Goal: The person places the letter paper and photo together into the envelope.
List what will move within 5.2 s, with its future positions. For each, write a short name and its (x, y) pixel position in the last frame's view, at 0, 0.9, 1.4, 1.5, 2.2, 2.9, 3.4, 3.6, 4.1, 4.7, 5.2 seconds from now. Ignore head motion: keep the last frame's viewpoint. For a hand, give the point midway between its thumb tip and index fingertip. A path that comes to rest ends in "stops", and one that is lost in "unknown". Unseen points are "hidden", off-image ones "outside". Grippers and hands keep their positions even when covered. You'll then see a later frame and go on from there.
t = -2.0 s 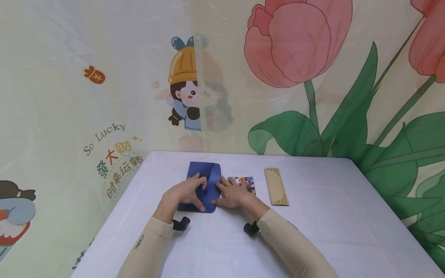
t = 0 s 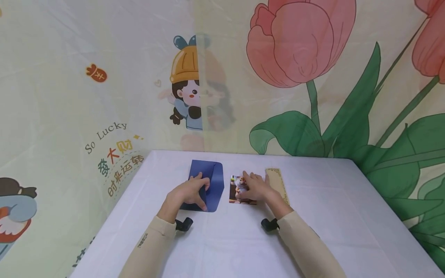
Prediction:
colorful photo: (243, 190) (243, 190) (244, 189) (242, 188) (239, 178) (231, 178) (225, 180) (222, 181) (219, 182) (216, 184) (214, 185)
right hand: (239, 183) (244, 187) (245, 184) (244, 183) (243, 175) (235, 176) (229, 179) (226, 180) (222, 181) (220, 183) (217, 184)

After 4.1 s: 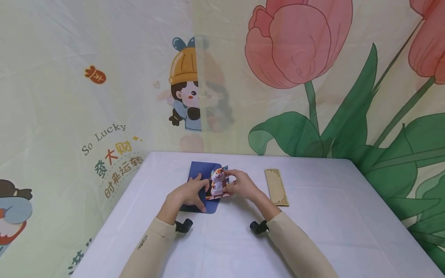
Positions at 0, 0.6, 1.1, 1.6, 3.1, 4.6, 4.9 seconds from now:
colorful photo: (218, 182) (216, 185) (214, 186) (213, 188) stops
right hand: (222, 182) (219, 183) (216, 184) (214, 185) (211, 186) (207, 189) (207, 191)

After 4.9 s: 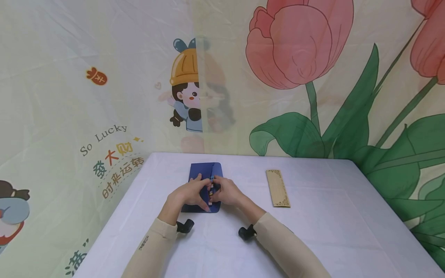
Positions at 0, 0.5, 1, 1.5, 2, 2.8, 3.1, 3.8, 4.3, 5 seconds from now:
right hand: (208, 191) (206, 193) (209, 191) (215, 184) (225, 177) (241, 175) (245, 175) (255, 175) (261, 176) (267, 176)

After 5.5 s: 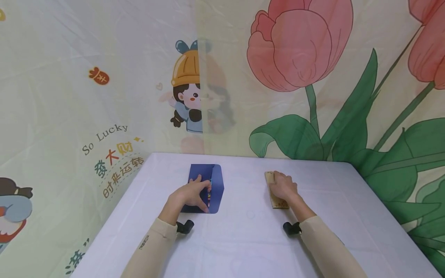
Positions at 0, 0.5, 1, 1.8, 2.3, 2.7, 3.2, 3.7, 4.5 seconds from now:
folded tan letter paper: (277, 190) (276, 189) (275, 190) (266, 186) (263, 182) (259, 179) (254, 177) (247, 176) (235, 178)
right hand: (272, 178) (272, 180) (271, 180) (265, 177) (263, 177) (261, 175) (256, 173) (250, 172) (236, 174)

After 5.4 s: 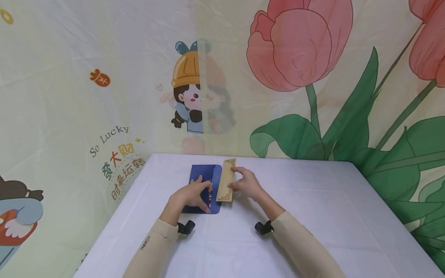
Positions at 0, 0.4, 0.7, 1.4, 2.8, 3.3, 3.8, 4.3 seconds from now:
folded tan letter paper: (227, 181) (223, 182) (221, 183) (217, 186) (216, 188) stops
right hand: (228, 177) (225, 178) (223, 179) (218, 183) (214, 188) (211, 188) (210, 189) (208, 191)

